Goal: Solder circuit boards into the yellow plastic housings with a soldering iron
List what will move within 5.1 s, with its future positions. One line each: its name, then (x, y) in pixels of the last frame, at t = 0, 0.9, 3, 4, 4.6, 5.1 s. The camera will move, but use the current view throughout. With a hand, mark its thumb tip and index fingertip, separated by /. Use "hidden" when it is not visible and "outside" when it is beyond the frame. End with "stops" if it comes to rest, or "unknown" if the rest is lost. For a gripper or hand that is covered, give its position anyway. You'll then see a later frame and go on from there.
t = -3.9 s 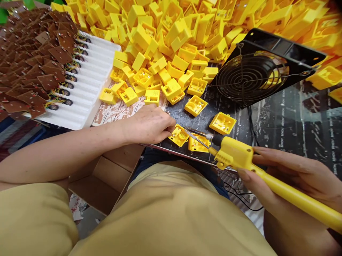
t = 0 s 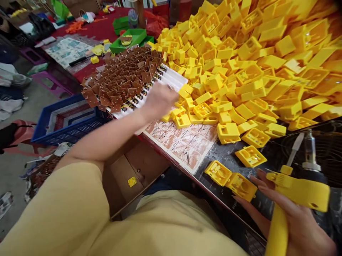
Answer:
yellow soldering iron: (300, 191) (252, 164) outside (295, 227) (282, 219) (289, 225)
left hand: (175, 100)/(175, 101) (167, 81)/(157, 82) (217, 155)/(218, 155) (223, 159)/(221, 160) (227, 159)/(219, 158) (228, 159)/(219, 159)
right hand: (238, 192)/(256, 174) (219, 176)/(224, 164) outside (296, 247)/(313, 245) (287, 233)/(301, 248) (300, 242)/(301, 253)

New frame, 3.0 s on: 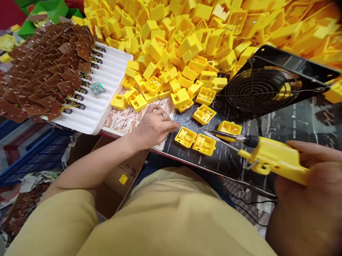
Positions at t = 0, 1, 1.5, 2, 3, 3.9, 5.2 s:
yellow soldering iron: (275, 158) (231, 161) (221, 160) (226, 162) (244, 157) (218, 168) hidden
left hand: (175, 126)/(177, 127) (182, 128)/(181, 129) (183, 127)/(179, 129) (184, 127)/(179, 129) (179, 125)/(180, 124) (179, 135)/(177, 137) unknown
right hand: (305, 163)/(304, 142) (234, 175)/(241, 169) (226, 168)/(234, 175) (233, 172)/(237, 178) (247, 178)/(261, 156) (224, 181)/(236, 186) unknown

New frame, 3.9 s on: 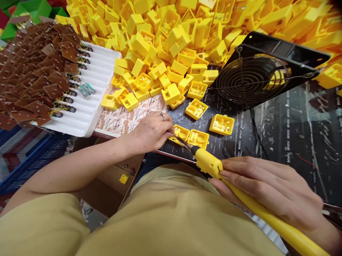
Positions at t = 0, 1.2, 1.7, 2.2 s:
yellow soldering iron: (208, 163) hidden hidden (236, 118)
green circuit board with wires: (87, 90) hidden (69, 89) (68, 79)

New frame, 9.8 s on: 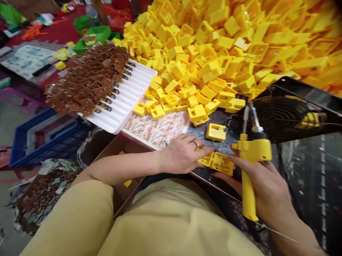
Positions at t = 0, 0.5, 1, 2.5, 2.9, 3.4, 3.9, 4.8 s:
yellow soldering iron: (254, 150) hidden hidden (239, 194) (249, 192) (249, 195) (249, 191) (249, 184)
left hand: (203, 167)/(210, 149) (136, 75)/(126, 77) (124, 54)/(126, 49) (189, 151)/(190, 153) (189, 151)/(189, 153) (190, 151)/(189, 154) (190, 151)/(188, 153) (193, 145)/(193, 145)

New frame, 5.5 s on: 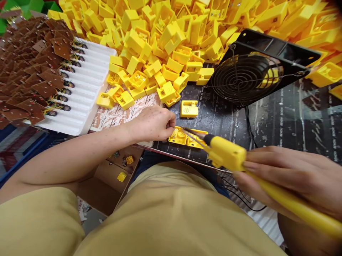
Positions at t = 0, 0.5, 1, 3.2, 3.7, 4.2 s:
yellow soldering iron: (227, 154) (249, 145) (248, 159) hidden hidden (300, 120)
left hand: (168, 128)/(170, 129) (176, 125)/(175, 123) (195, 124)/(182, 132) (217, 164)/(223, 141) (44, 86)/(47, 91) (172, 104)/(174, 103)
right hand: (230, 172)/(237, 172) (268, 155)/(290, 134) (246, 174)/(292, 159) unknown

